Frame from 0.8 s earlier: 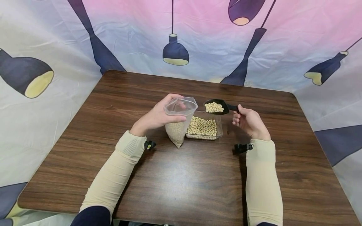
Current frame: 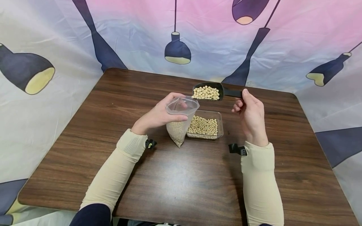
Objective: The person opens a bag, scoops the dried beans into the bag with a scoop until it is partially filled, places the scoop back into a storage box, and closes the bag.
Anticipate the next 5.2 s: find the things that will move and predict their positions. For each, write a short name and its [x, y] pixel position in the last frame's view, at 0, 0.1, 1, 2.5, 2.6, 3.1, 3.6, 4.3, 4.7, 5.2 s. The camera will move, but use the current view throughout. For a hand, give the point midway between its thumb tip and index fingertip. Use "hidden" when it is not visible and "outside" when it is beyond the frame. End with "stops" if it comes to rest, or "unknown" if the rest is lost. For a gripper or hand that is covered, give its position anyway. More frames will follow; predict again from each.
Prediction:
black plastic scoop: [214, 92] [213, 92] [210, 95] [217, 90] [216, 90] [219, 91] [225, 119] [213, 124] [208, 124] [205, 124]
right hand: [237, 93] [237, 93] [238, 96] [247, 93] [246, 93] [250, 93] [231, 108] [227, 118] [222, 119] [219, 121]

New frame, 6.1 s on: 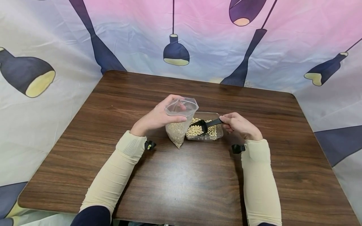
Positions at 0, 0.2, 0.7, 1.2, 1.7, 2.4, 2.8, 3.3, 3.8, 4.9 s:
black plastic scoop: [204, 126] [204, 126] [207, 120] [220, 107] [219, 95] [212, 93] [214, 91] [214, 90] [214, 89] [217, 92]
right hand: [216, 122] [217, 121] [222, 115] [235, 105] [240, 95] [237, 93] [241, 94] [242, 94] [244, 94] [248, 95]

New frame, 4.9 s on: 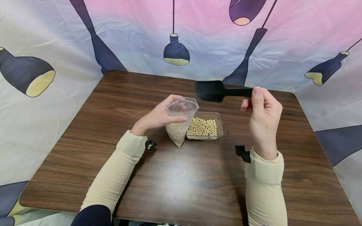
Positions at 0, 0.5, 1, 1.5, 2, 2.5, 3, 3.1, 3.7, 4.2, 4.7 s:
black plastic scoop: [217, 91] [226, 114] [216, 120] [207, 122] [201, 125] [202, 125] [207, 120] [210, 118] [220, 94] [214, 84] [211, 81]
right hand: [248, 94] [238, 105] [227, 111] [222, 117] [215, 126] [216, 125] [222, 122] [224, 120] [239, 98] [237, 82] [237, 77]

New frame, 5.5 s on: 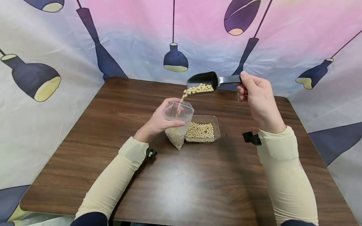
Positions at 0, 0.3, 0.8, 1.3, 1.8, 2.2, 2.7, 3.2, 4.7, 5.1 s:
black plastic scoop: [209, 82] [210, 83] [209, 84] [206, 89] [207, 95] [225, 91] [222, 121] [218, 128] [205, 133] [206, 134]
right hand: [234, 78] [234, 79] [235, 82] [231, 86] [229, 91] [249, 89] [228, 112] [223, 118] [219, 131] [222, 133]

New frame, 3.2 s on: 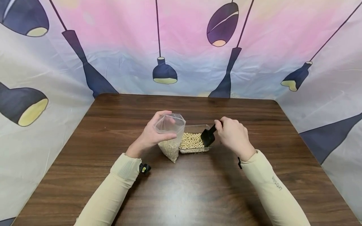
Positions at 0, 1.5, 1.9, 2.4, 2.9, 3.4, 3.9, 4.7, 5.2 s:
black plastic scoop: [209, 136] [198, 141] [199, 142] [196, 142] [197, 140] [198, 137] [203, 133] [206, 119] [196, 109]
right hand: [213, 126] [211, 139] [214, 140] [211, 142] [212, 139] [215, 136] [219, 134] [222, 119] [216, 109]

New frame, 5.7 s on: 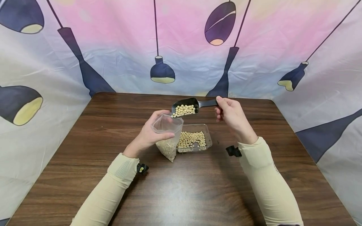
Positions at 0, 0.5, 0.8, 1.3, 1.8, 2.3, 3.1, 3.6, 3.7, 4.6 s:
black plastic scoop: [191, 106] [191, 104] [192, 104] [194, 103] [194, 103] [203, 101] [199, 130] [196, 134] [196, 135] [211, 132]
left hand: [167, 123] [166, 124] [166, 123] [167, 123] [167, 123] [167, 123] [166, 123] [167, 123] [166, 123] [158, 112]
right hand: [213, 103] [213, 100] [214, 99] [216, 98] [216, 97] [226, 98] [214, 125] [211, 130] [211, 131] [167, 132]

